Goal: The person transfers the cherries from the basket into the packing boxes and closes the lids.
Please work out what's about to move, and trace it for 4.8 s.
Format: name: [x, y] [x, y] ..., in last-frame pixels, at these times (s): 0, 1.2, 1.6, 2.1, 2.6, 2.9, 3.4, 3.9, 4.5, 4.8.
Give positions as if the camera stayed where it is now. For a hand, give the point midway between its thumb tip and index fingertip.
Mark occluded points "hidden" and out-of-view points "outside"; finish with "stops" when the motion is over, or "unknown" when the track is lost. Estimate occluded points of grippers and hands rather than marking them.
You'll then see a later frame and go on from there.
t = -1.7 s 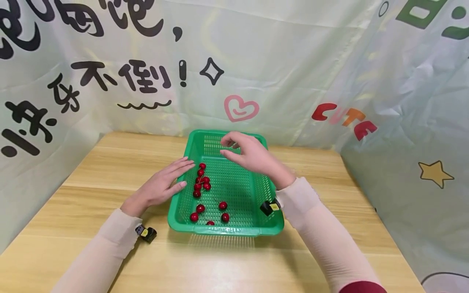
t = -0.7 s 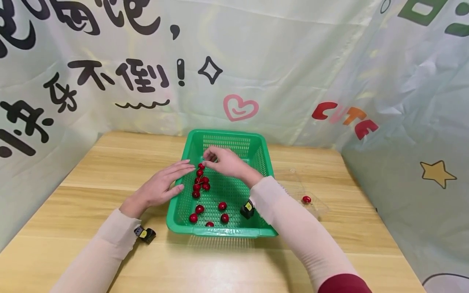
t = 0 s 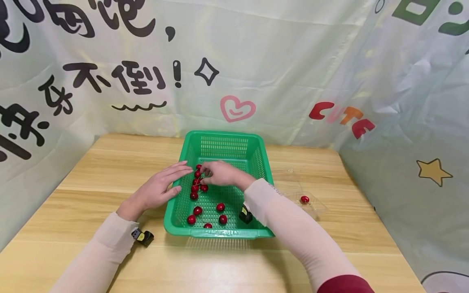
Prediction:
red cherry: [203, 181] [203, 181] [205, 182] [206, 184] [207, 182] [208, 180] [208, 174] [210, 163] [219, 156] [225, 153]
right hand: [203, 178] [205, 187] [204, 188] [206, 189] [209, 191] [210, 189] [209, 179] [212, 168] [220, 160] [226, 156]

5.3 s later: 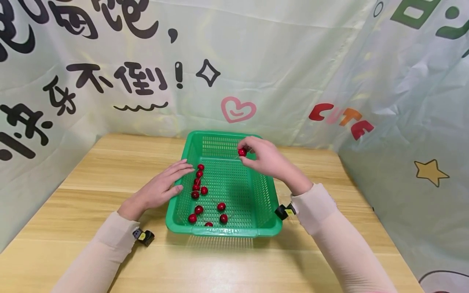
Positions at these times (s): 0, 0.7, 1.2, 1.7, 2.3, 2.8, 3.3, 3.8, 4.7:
red cherry: [242, 152] [265, 153] [279, 162] [292, 169] [302, 178] [307, 184] [305, 191] [304, 195] [299, 201]
right hand: [243, 155] [267, 155] [280, 164] [293, 171] [304, 179] [310, 186] [307, 193] [307, 200] [302, 206]

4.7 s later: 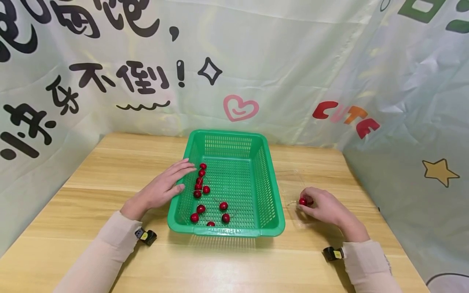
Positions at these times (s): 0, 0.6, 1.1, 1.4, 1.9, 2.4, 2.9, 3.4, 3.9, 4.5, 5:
right hand: [305, 206] [305, 202] [307, 193] [303, 186] [286, 174] [266, 163] [243, 147] [217, 150] [201, 160] [197, 174] [199, 184]

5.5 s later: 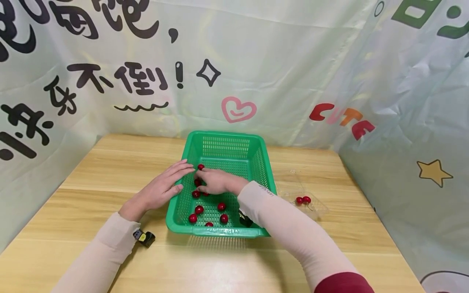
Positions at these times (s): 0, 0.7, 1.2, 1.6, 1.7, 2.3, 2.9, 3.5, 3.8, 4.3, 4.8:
red cherry: [198, 182] [201, 183] [202, 180] [202, 177] [203, 175] [203, 167] [206, 157] [220, 153] [228, 152] [237, 151] [252, 152]
right hand: [198, 185] [202, 188] [200, 184] [202, 181] [202, 179] [202, 170] [206, 160] [221, 154] [229, 153] [238, 151] [253, 153]

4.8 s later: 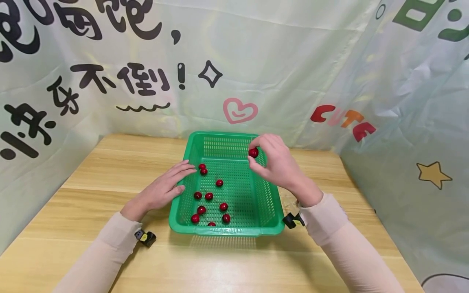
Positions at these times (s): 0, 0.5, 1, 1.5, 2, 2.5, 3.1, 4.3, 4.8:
red cherry: [254, 152] [271, 157] [284, 167] [295, 176] [302, 183] [305, 191] [301, 205] [291, 200] [291, 200]
right hand: [254, 153] [272, 158] [286, 169] [298, 178] [304, 185] [306, 194] [303, 210] [299, 193] [294, 181]

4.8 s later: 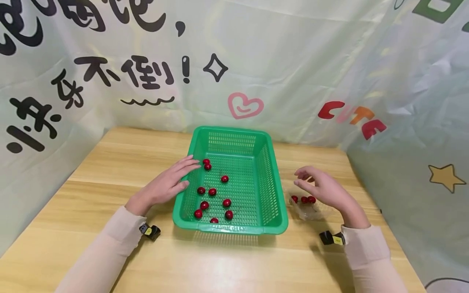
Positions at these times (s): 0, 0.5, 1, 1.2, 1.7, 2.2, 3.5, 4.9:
right hand: [299, 180] [294, 170] [296, 175] [295, 172] [291, 173] [282, 165] [220, 137] [209, 167]

